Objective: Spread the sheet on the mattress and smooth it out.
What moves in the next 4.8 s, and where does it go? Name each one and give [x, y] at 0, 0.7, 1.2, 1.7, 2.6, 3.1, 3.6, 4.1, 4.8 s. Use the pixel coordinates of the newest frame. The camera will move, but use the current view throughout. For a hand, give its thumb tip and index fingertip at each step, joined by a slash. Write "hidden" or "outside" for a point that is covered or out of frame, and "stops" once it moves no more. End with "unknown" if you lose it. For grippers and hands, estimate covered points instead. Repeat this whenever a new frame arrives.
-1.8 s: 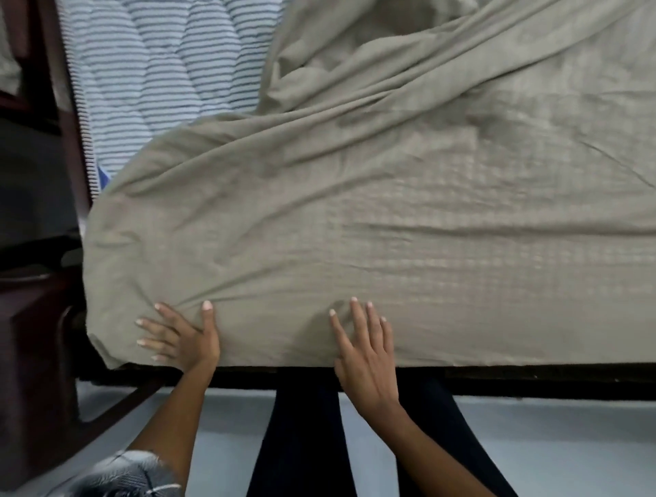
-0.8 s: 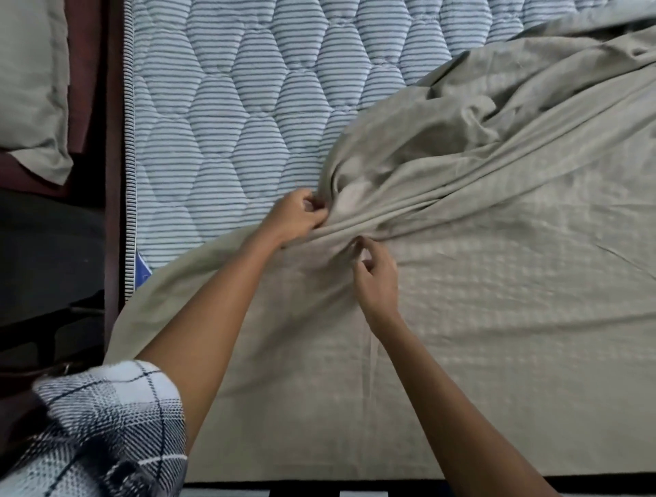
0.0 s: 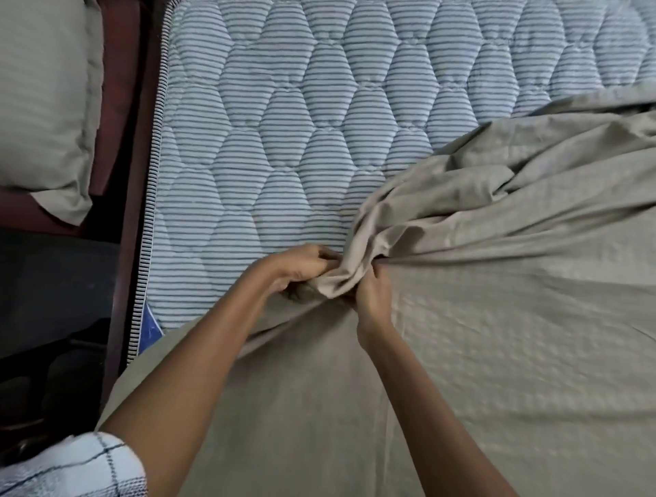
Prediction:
beige bed sheet: [441, 318] [413, 286] [389, 277] [339, 273] [315, 260] [312, 198] [280, 177] [296, 216] [300, 182]
left hand: [346, 266]/[351, 265] [298, 194]/[306, 199] [184, 211]/[143, 194] [69, 204]/[79, 200] [244, 231]/[246, 223] [256, 232]/[248, 198] [256, 228]/[248, 194] [258, 230]/[247, 192] [258, 232]/[246, 189]
right hand: [362, 260]/[348, 259] [330, 227]/[311, 225] [293, 251]/[299, 224] [197, 264]/[194, 219] [249, 149]/[251, 141] [218, 120]/[225, 125] [252, 61]/[253, 56] [274, 112]/[275, 115] [215, 26]/outside

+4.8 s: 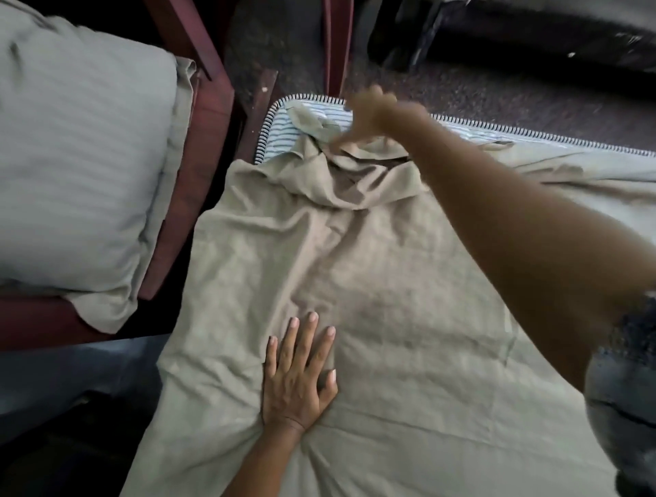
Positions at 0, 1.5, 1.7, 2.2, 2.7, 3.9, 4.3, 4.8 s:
beige bed sheet: [390, 318] [390, 275] [403, 297] [428, 364] [410, 451] [375, 486] [386, 489] outside
left hand: [329, 366]/[326, 318] [326, 353]/[324, 312] [327, 359]/[324, 313] [292, 349]/[284, 312] outside outside outside outside
right hand: [331, 146]/[352, 116] [358, 215]/[370, 188] [393, 362]/[410, 328] [353, 360]/[372, 318] outside/[295, 488] outside outside outside

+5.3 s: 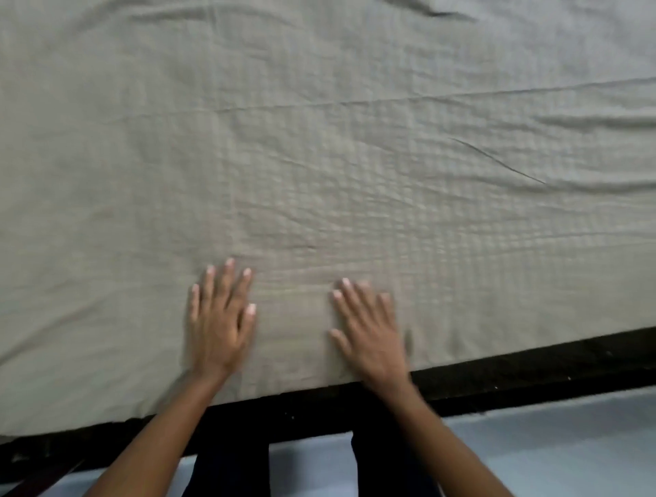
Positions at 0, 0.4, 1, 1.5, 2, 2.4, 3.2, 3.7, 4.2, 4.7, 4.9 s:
beige bed sheet: [328, 195] [431, 158] [515, 121] [586, 106] outside outside outside outside outside outside outside
left hand: [250, 304]/[243, 272] [415, 280]/[411, 248] [438, 206]/[432, 173] [541, 187]/[557, 158] [643, 137]/[637, 103] [640, 133]/[638, 88] [630, 138]/[631, 96] [627, 138]/[644, 88] outside outside outside
right hand: [335, 324]/[339, 289] [392, 313]/[393, 284] [463, 264]/[449, 231] [546, 218]/[539, 183] [653, 211]/[637, 178] outside outside outside outside outside outside

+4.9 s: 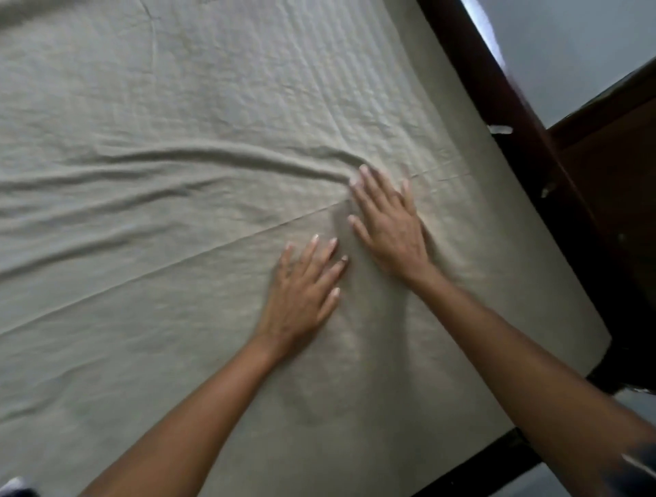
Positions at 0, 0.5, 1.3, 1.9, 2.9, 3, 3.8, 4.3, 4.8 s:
beige bed sheet: [256, 246] [288, 235] [365, 276] [434, 328] [393, 335] [388, 323] [391, 324] [394, 337] [386, 337]
left hand: [333, 289]/[339, 256] [346, 259]/[341, 223] [494, 417]/[507, 370] [496, 418]/[508, 369] [521, 469]/[547, 456] [525, 474]/[549, 459] [528, 478]/[552, 465] [523, 474]/[550, 462] [522, 493]/[548, 489]
right hand: [349, 216]/[353, 183] [420, 177]/[430, 142] [544, 357]/[564, 330] [536, 355]/[561, 330] [535, 360]/[524, 365] [526, 365]/[514, 359] [516, 363]/[516, 356] [543, 358]/[537, 353] [514, 356]/[522, 358]

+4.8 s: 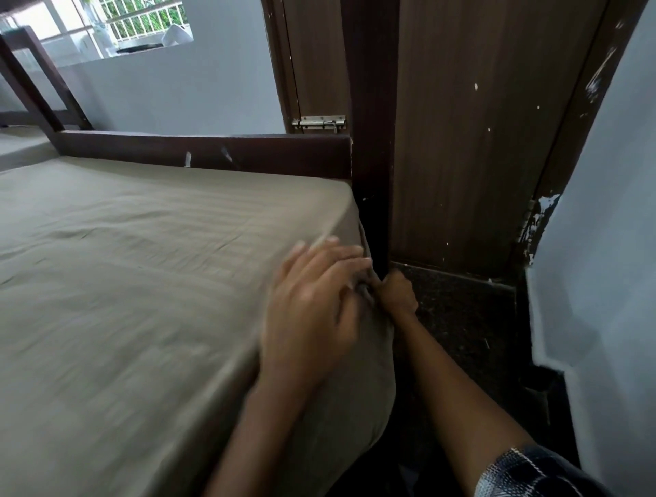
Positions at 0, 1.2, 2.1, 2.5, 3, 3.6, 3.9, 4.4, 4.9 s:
beige bed sheet: [164, 313] [176, 312] [170, 311] [177, 308] [184, 294] [185, 286] [205, 280] [191, 286] [197, 282]
left hand: [353, 288]/[374, 265] [361, 383]/[367, 361] [379, 379]/[347, 318] [381, 382]/[358, 321] [377, 373]/[358, 318] [378, 376]/[360, 316] [387, 371]/[372, 314] [383, 378]/[364, 324] [383, 378]/[363, 322]
right hand: [369, 279]/[386, 281] [369, 255]/[345, 263] [375, 250]/[347, 262] [369, 262]/[349, 269] [367, 263]/[357, 285] [360, 268]/[357, 278] [352, 266]/[340, 258] [347, 256]/[340, 259] [344, 268]/[348, 236]

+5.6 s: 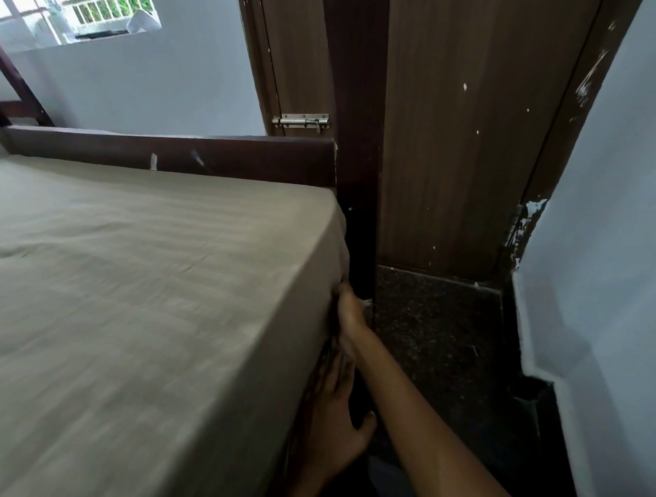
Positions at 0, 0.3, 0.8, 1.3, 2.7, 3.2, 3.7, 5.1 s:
beige bed sheet: [154, 313] [143, 314] [50, 381] [27, 409] outside outside outside outside
left hand: [374, 407]/[351, 341] [373, 413]/[354, 354] outside/[326, 445] outside outside outside outside outside
right hand: [330, 277]/[325, 279] [331, 278]/[326, 282] [339, 365]/[324, 347] [327, 391]/[313, 353] [322, 492]/[276, 446] outside outside outside

